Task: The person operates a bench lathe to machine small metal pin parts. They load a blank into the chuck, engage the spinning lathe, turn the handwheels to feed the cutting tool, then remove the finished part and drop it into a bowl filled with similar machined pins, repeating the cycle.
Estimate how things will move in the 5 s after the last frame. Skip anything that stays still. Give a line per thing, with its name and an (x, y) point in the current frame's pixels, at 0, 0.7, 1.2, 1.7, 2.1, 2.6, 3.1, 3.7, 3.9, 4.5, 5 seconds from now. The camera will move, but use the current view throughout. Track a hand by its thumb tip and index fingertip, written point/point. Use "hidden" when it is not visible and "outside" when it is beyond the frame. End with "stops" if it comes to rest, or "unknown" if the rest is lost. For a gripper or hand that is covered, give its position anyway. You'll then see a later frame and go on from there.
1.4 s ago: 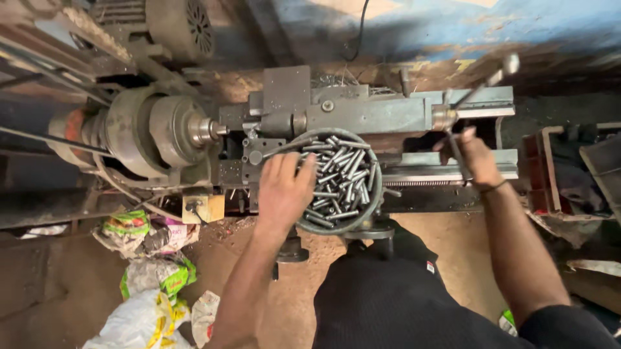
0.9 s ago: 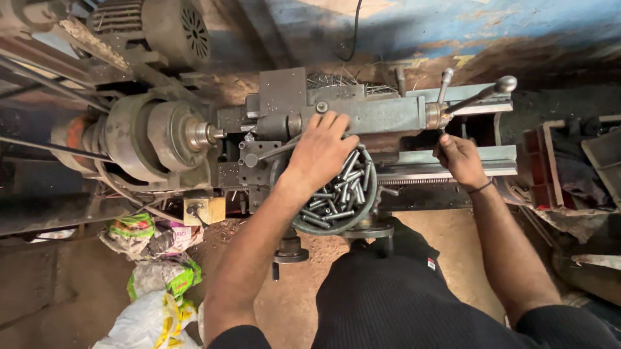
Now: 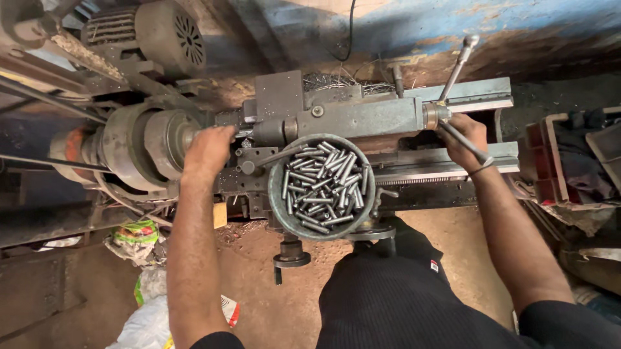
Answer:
left hand: (224, 140)/(231, 136) (221, 144)/(227, 141) (221, 175)/(212, 171) (284, 257)/(291, 266) (295, 254)/(300, 245) (302, 262)/(294, 256) (287, 249)/(279, 248) (257, 250)/(271, 248) (255, 242)/(245, 238) (288, 176)/(287, 170) (204, 167)/(210, 160)
right hand: (437, 130)/(439, 121) (451, 141)/(461, 142) (525, 153)/(518, 138) (487, 54)/(488, 49) (493, 50)/(496, 50) (491, 46)/(495, 47) (491, 49)/(490, 45) (431, 136)/(441, 143) (440, 75)/(455, 52) (444, 104)/(443, 84) (443, 97)/(442, 85)

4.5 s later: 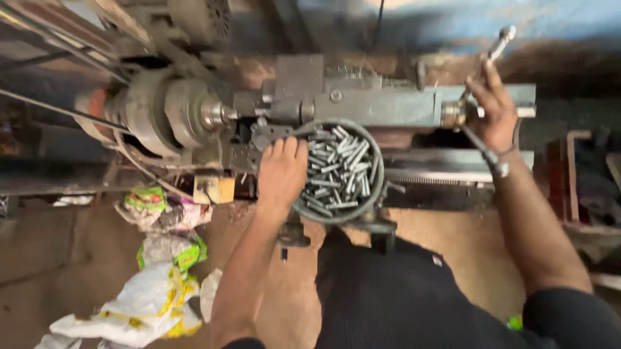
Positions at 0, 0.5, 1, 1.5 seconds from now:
small steel pin: hidden (237, 146) (260, 113) (261, 113)
left hand: (301, 159)/(301, 154) (220, 139)/(227, 133) (247, 117)/(257, 111) (243, 118)/(255, 119)
right hand: (467, 107)/(470, 85) (467, 99)/(467, 87) (472, 114)/(462, 95) (470, 115)/(462, 96)

